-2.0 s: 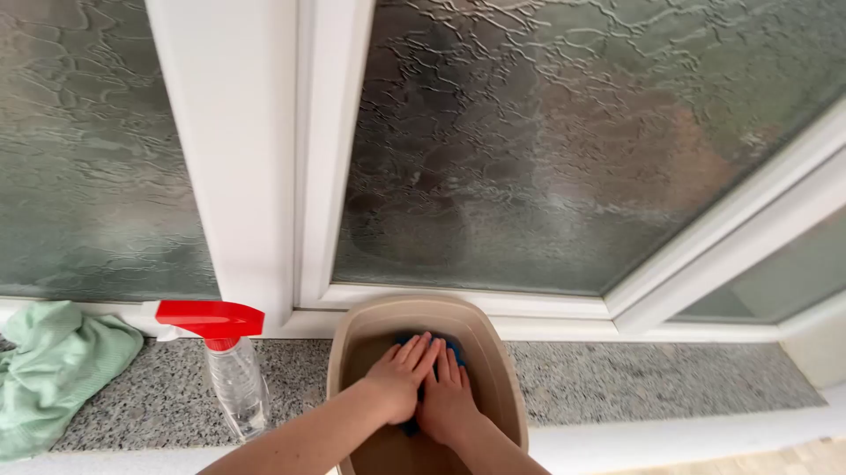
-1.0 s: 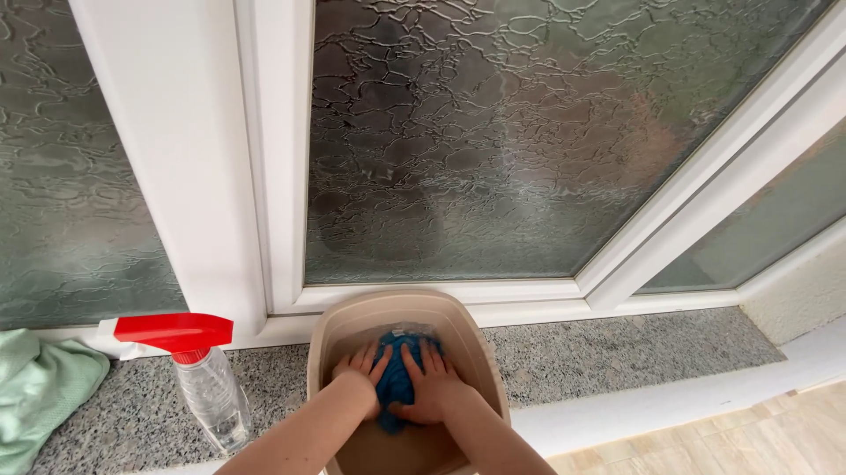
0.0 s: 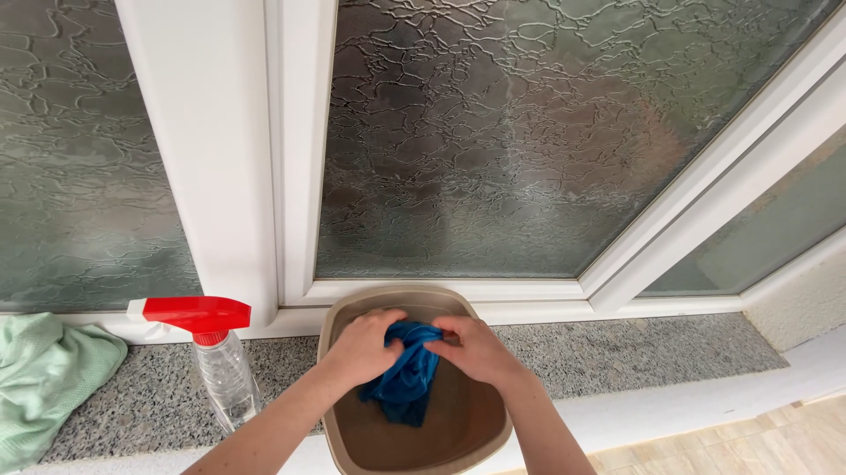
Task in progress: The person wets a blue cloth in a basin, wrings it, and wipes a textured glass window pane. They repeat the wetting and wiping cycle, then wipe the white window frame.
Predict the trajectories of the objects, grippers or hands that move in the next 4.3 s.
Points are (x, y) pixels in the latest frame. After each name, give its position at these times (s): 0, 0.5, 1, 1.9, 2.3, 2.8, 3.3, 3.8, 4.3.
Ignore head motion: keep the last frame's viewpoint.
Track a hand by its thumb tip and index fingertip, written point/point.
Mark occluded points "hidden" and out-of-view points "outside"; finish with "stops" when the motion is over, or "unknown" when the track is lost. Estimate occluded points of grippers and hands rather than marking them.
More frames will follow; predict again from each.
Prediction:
blue cloth: (407, 369) (428, 348) (409, 382) (409, 389) (427, 358) (419, 344) (417, 370) stops
left hand: (399, 339)/(407, 316) (404, 328)/(406, 321) (389, 365)/(417, 318) (385, 366)/(399, 333) (446, 378)/(424, 323) (404, 351)/(387, 293) (424, 407)/(434, 401) (408, 427)/(407, 419) (401, 388)/(381, 364)
right hand: (428, 344)/(428, 346) (438, 331)/(451, 324) (440, 363)/(429, 325) (393, 370)/(388, 336) (452, 320)/(433, 311) (489, 347)/(469, 340) (429, 332)/(440, 372) (408, 333)/(408, 353) (432, 337)/(441, 342)

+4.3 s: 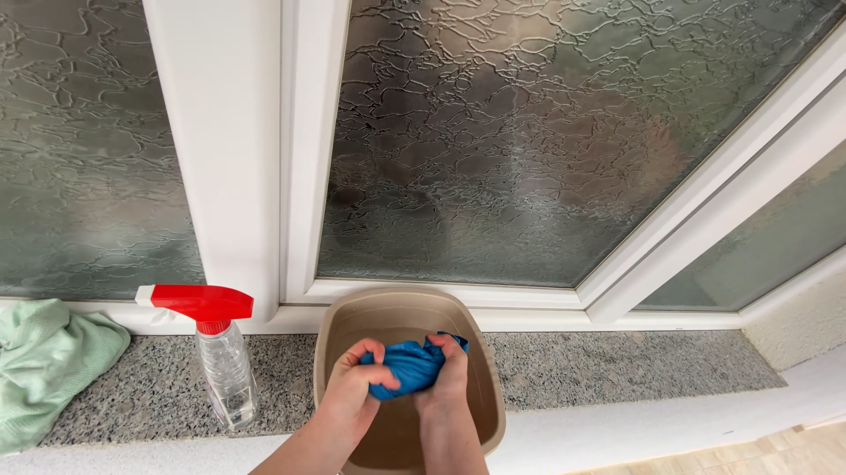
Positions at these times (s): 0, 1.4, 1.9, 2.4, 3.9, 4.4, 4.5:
blue cloth: (410, 367) (417, 360) (417, 369) (416, 367) (441, 367) outside outside
left hand: (396, 388)/(377, 364) (392, 387)/(387, 378) (394, 410)/(384, 393) (418, 418)/(394, 405) (420, 356)/(420, 338) outside/(262, 417) outside/(181, 451)
right hand: (429, 340)/(437, 346) (434, 309)/(442, 334) (435, 326)/(444, 349) (440, 317)/(436, 341) (469, 357)/(456, 335) (296, 460)/(275, 402) (254, 458)/(239, 415)

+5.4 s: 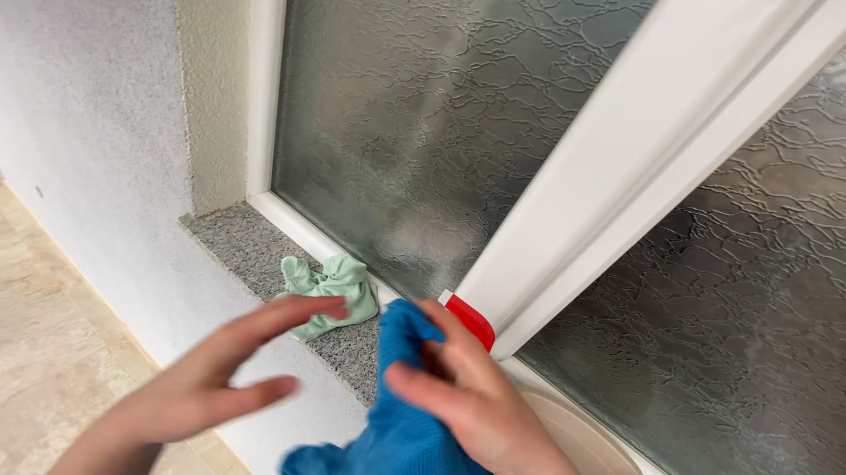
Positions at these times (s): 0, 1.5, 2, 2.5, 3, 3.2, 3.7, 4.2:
blue cloth: (397, 420) (316, 403) (238, 420) (271, 394) (229, 270) (302, 243) (351, 198) (398, 156)
left hand: (299, 387)/(339, 312) (231, 468)/outside (79, 423)/(62, 379) (76, 369)/(63, 335) (115, 164)/(118, 161) (300, 130)/(311, 147) (371, 169)/(392, 118) (416, 107)/(414, 80)
right hand: (394, 373)/(394, 303) (356, 412)/(339, 361) (393, 439)/(377, 424) (442, 415)/(440, 354) (424, 236)/(445, 255) (359, 180)/(371, 206) (395, 167)/(399, 158) (480, 106)/(475, 93)

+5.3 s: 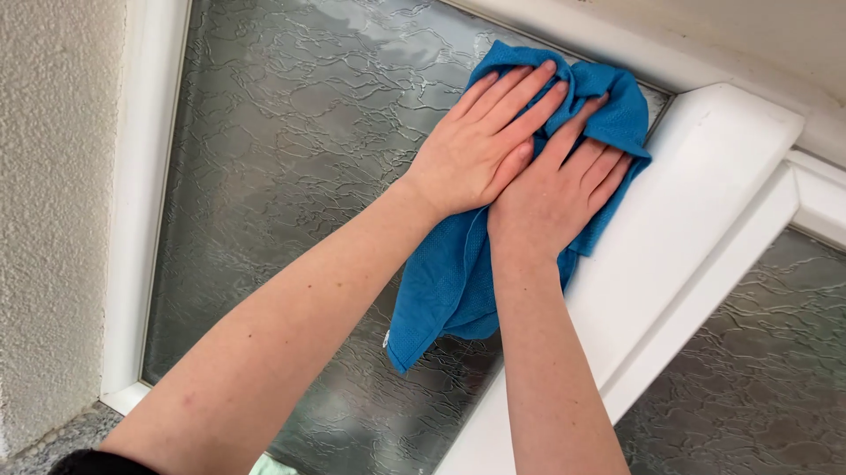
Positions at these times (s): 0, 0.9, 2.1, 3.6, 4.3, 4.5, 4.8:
blue cloth: (516, 185) (401, 130) (253, 104) (412, 177) (466, 234) (461, 248) (458, 252)
left hand: (536, 146)/(562, 87) (406, 63)/(423, 6) outside (405, 140)/(388, 86) (480, 212)/(493, 163) (476, 233)/(501, 188) (472, 230)/(500, 187)
right hand: (537, 132)/(600, 101) (404, 54)/(457, 23) outside (414, 146)/(449, 102) (478, 219)/(525, 204) (474, 241)/(521, 232) (472, 238)/(520, 232)

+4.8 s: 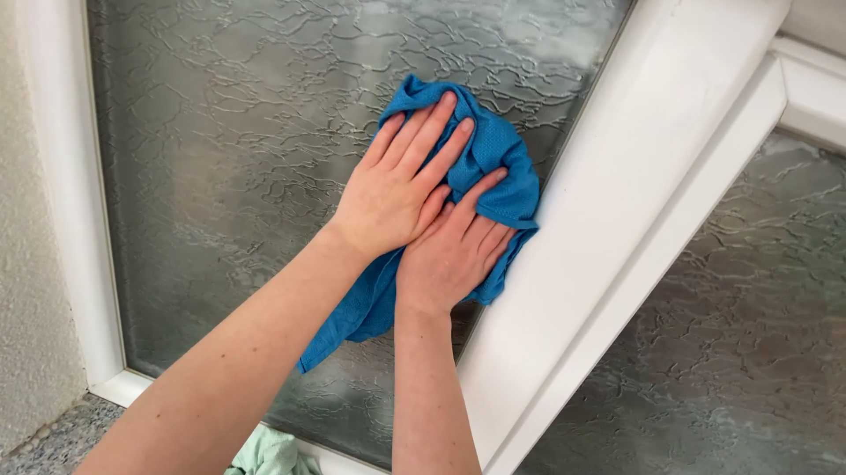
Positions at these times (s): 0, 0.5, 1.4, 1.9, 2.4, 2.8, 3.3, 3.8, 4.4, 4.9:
blue cloth: (434, 208) (385, 200) (206, 134) (149, 136) (165, 195) (224, 229) (308, 243) (379, 256) (397, 275) (393, 288)
left hand: (446, 181)/(470, 124) (395, 164)/(406, 109) (192, 93)/(172, 31) (123, 92)/(85, 28) (146, 164)/(110, 112) (221, 199)/(186, 153) (307, 224)/(289, 175) (383, 257)/(391, 206) (402, 268)/(420, 223) (401, 282)/(420, 235)
right hand: (448, 190)/(501, 175) (393, 171)/(440, 150) (190, 97)/(219, 57) (121, 99)/(139, 52) (134, 161)/(153, 118) (211, 200)/(232, 166) (306, 231)/(336, 199) (384, 264)/(427, 244) (403, 287)/(442, 271) (401, 299)/(439, 282)

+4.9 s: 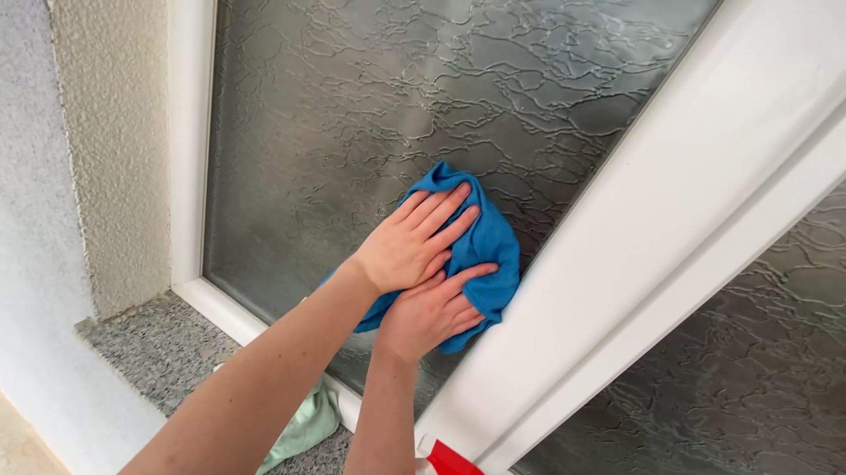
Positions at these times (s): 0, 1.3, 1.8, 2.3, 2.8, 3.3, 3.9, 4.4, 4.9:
blue cloth: (443, 257) (328, 221) (275, 191) (240, 174) (238, 185) (296, 242) (380, 293) (399, 333) (378, 336)
left hand: (452, 252)/(481, 210) (323, 213)/(331, 169) (273, 180)/(272, 137) (237, 159)/(226, 117) (242, 165)/(209, 130) (307, 229)/(275, 190) (383, 295)/(390, 254) (410, 330)/(430, 303) (385, 337)/(401, 315)
right hand: (448, 269)/(490, 261) (319, 212)/(351, 199) (265, 180)/(292, 162) (227, 160)/(248, 139) (224, 175)/(231, 149) (294, 242)/(310, 219) (377, 294)/(410, 287) (402, 338)/(442, 333) (367, 339)/(400, 330)

